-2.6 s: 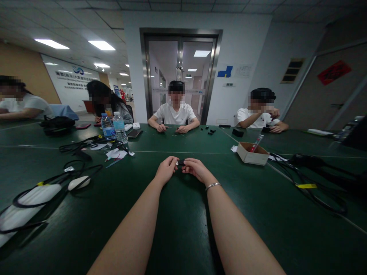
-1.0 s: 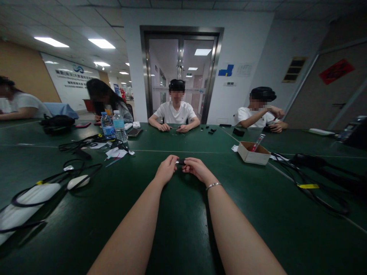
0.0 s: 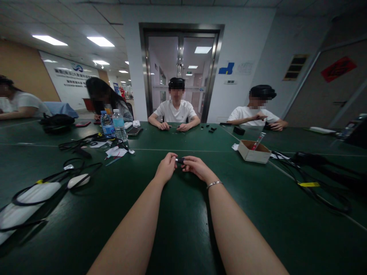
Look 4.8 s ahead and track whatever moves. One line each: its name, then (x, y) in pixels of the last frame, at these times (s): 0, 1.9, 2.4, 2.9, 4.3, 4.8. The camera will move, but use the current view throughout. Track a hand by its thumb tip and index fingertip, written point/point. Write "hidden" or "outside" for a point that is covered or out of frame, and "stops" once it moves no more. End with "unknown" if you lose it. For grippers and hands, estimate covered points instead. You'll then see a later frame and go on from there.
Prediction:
small black part with silver metal end: (180, 160) (255, 200) (180, 162) stops
right hand: (182, 162)/(182, 160) (250, 209)/(246, 204) (176, 168)/(177, 165) (177, 163)/(177, 159) (183, 160)/(182, 155) (183, 162)/(182, 156)

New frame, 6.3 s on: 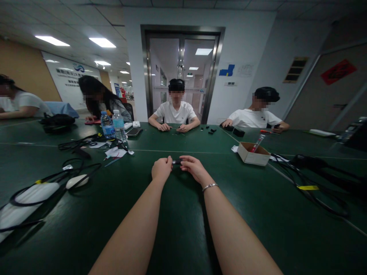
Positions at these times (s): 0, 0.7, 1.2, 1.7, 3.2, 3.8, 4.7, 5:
left hand: (170, 157)/(172, 168) (172, 156)/(172, 167) (171, 156)/(172, 167) (174, 157)/(174, 163) (173, 159)/(174, 158) stops

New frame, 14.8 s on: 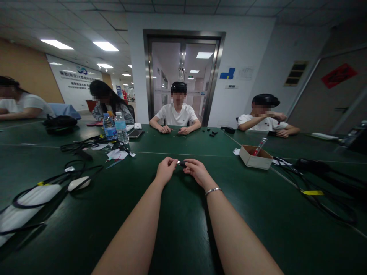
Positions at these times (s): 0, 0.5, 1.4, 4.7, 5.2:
right hand: (184, 164)/(185, 161) (182, 167)/(183, 161) (177, 170)/(185, 166) unknown

